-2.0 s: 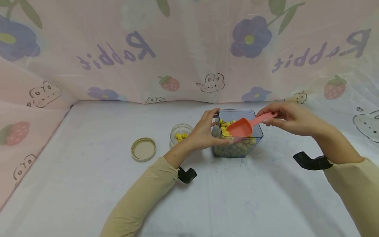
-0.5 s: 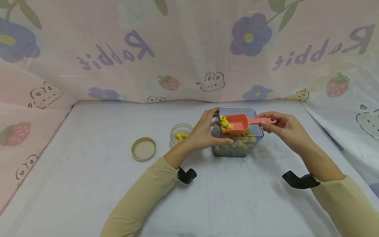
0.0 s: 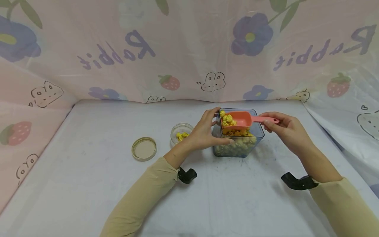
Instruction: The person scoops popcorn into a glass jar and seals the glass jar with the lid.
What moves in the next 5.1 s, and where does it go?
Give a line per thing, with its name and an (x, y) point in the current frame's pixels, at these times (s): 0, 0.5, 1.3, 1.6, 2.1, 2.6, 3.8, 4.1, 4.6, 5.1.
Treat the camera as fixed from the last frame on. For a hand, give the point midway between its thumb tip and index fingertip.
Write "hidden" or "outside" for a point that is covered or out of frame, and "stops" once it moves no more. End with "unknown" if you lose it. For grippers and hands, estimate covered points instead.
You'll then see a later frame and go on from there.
pink plastic scoop: (247, 120) (248, 118) (250, 116) (248, 114) (240, 112) (229, 112) (208, 119) (206, 122) (206, 121) (208, 116)
left hand: (229, 124) (228, 123) (228, 123) (221, 121) (208, 120) (195, 126) unknown
right hand: (264, 120) (268, 120) (271, 117) (270, 115) (262, 112) (250, 111) (224, 114) (222, 116) (221, 116) (225, 111)

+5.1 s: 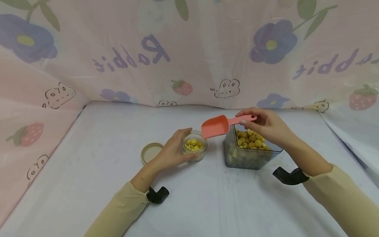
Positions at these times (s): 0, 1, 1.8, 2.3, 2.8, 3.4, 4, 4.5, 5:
pink plastic scoop: (223, 124) (261, 115) (272, 119) (274, 124) (272, 125) (261, 131) (259, 131) (258, 137) (256, 138)
left hand: (196, 143) (225, 133) (240, 133) (245, 133) stops
right hand: (241, 120) (285, 113) (296, 117) (296, 121) (292, 122) (277, 129) (278, 127) (274, 134) (273, 136)

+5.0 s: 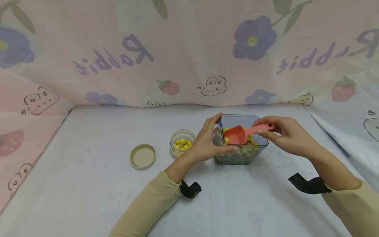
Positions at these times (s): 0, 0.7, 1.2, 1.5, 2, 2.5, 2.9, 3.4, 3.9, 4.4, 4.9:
pink plastic scoop: (243, 134) (242, 134) (247, 132) (248, 131) (249, 126) (247, 122) (241, 118) (227, 116) (217, 120) (209, 122) (206, 125)
left hand: (232, 131) (231, 130) (232, 130) (232, 130) (230, 130) (223, 133) (207, 133) (192, 138) (185, 138) (183, 139) (184, 141)
right hand: (259, 131) (257, 130) (265, 129) (267, 129) (270, 124) (269, 120) (263, 115) (249, 113) (236, 115) (227, 118) (222, 119)

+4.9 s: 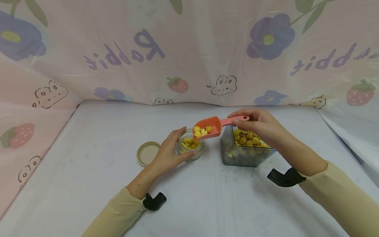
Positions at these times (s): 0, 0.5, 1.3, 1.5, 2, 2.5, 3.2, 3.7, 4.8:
pink plastic scoop: (216, 126) (215, 128) (221, 126) (225, 124) (239, 120) (260, 118) (269, 121) (269, 121) (259, 128)
left hand: (192, 140) (192, 141) (195, 138) (197, 135) (210, 131) (230, 133) (241, 133) stops
right hand: (233, 120) (230, 122) (238, 120) (244, 119) (261, 117) (284, 117) (291, 117) (292, 118) (275, 125)

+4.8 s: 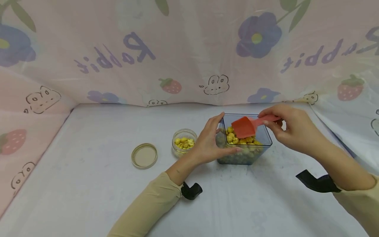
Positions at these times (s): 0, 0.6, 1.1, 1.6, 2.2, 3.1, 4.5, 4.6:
pink plastic scoop: (250, 126) (251, 126) (249, 131) (245, 134) (248, 133) (254, 126) (249, 119) (247, 118)
left hand: (234, 131) (235, 131) (235, 131) (235, 130) (234, 131) (234, 131) (215, 134) (211, 134)
right hand: (265, 122) (265, 123) (265, 126) (258, 131) (264, 130) (276, 125) (272, 119) (269, 119)

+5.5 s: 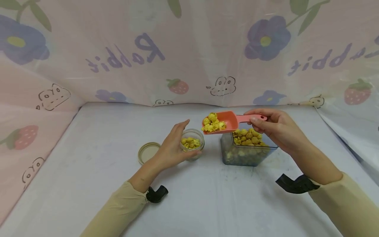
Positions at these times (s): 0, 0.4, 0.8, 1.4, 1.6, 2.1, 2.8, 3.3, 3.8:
pink plastic scoop: (230, 121) (221, 124) (218, 126) (216, 128) (216, 128) (216, 129) (221, 126) (231, 122) (249, 116)
left hand: (196, 137) (193, 140) (193, 141) (193, 141) (193, 141) (193, 141) (193, 141) (201, 134) (216, 133)
right hand: (251, 119) (240, 120) (235, 122) (232, 123) (232, 123) (232, 124) (239, 121) (252, 120) (272, 115)

